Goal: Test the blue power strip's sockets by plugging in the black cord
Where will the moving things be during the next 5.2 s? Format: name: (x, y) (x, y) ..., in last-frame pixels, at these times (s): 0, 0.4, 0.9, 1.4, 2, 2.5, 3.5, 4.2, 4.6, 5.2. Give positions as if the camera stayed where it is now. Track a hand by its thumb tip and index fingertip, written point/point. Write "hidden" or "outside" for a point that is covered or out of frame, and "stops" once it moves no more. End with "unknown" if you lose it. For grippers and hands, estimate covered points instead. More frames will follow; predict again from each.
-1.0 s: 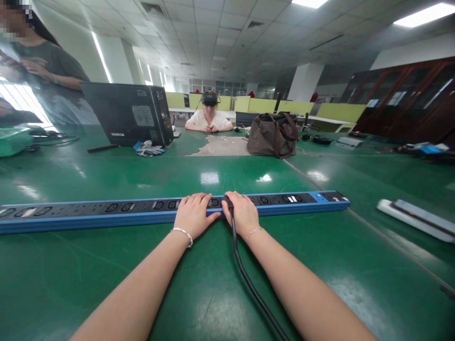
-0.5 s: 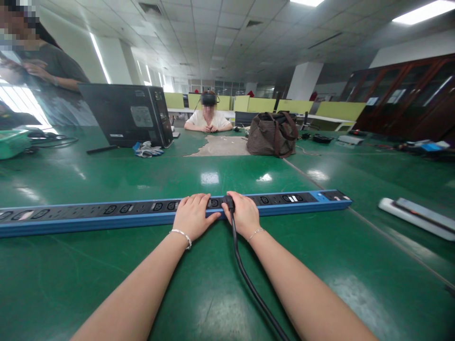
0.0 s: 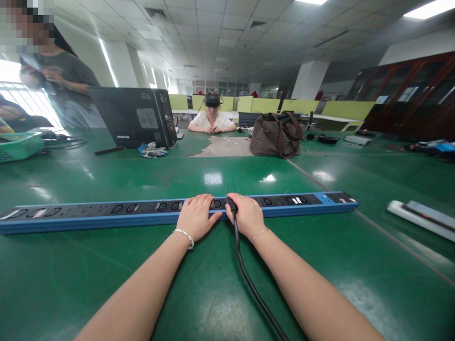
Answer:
black power cord with plug: (239, 254) (240, 256) (240, 256) (245, 245) (230, 257) (188, 252) (170, 263) (173, 265) (175, 265) (173, 255)
left hand: (220, 212)/(214, 198) (220, 212)/(216, 199) (220, 212)/(215, 199) (220, 212)/(212, 194) (221, 205)/(218, 202) (192, 193)/(185, 188) (190, 201)/(186, 201) (192, 202)/(189, 201) (194, 201)/(189, 201) (188, 189)/(181, 189)
right hand: (228, 205)/(226, 197) (228, 205)/(226, 196) (227, 203)/(228, 195) (232, 196)/(231, 186) (220, 208)/(217, 197) (220, 207)/(220, 192) (222, 205)/(219, 200) (214, 211)/(213, 200) (212, 215)/(210, 202) (212, 214)/(210, 203)

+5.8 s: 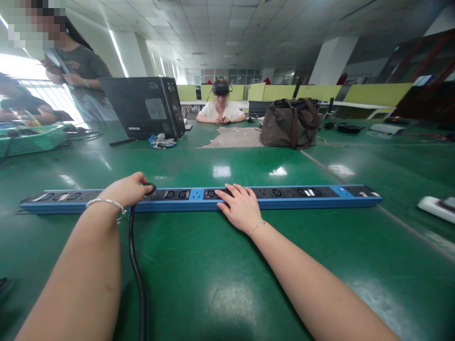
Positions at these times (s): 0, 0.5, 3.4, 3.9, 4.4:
black power cord with plug: (132, 249) (132, 251) (60, 273) (35, 277) (43, 274)
left hand: (152, 186)/(147, 187) (154, 190)/(150, 191) (77, 186)/(67, 194) (81, 191)/(68, 194) (87, 192)/(77, 195)

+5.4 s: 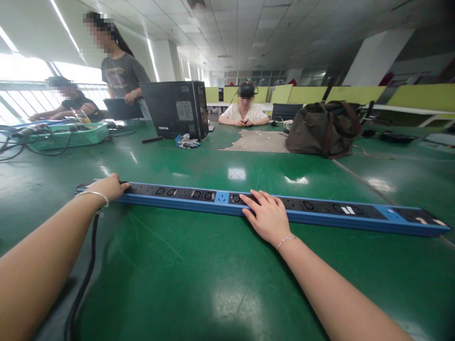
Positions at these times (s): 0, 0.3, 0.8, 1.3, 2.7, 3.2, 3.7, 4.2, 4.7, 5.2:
black power cord with plug: (94, 250) (95, 253) (96, 256) (95, 245) (179, 256) (179, 258) (179, 261) (183, 260) (187, 258) (191, 257)
left hand: (128, 183)/(117, 184) (129, 183)/(116, 185) (126, 183)/(113, 186) (110, 172)/(99, 179) (223, 187)/(214, 189) (222, 187)/(213, 190) (222, 189)/(214, 191) (226, 192)/(219, 191) (226, 192)/(219, 191) (210, 193)/(212, 190)

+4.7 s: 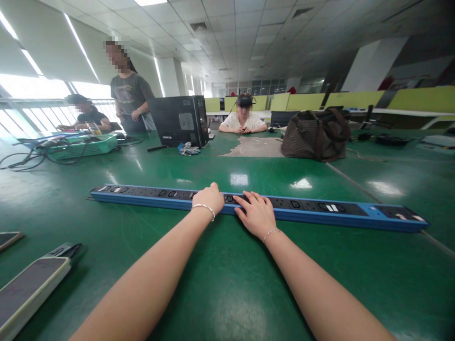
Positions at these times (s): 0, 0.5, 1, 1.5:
left hand: (220, 193)/(215, 193) (206, 194)/(208, 192) (209, 201)/(213, 194) (212, 201)/(214, 193)
right hand: (236, 208)/(234, 197) (223, 211)/(222, 193) (211, 200)/(211, 193) (214, 204)/(211, 191)

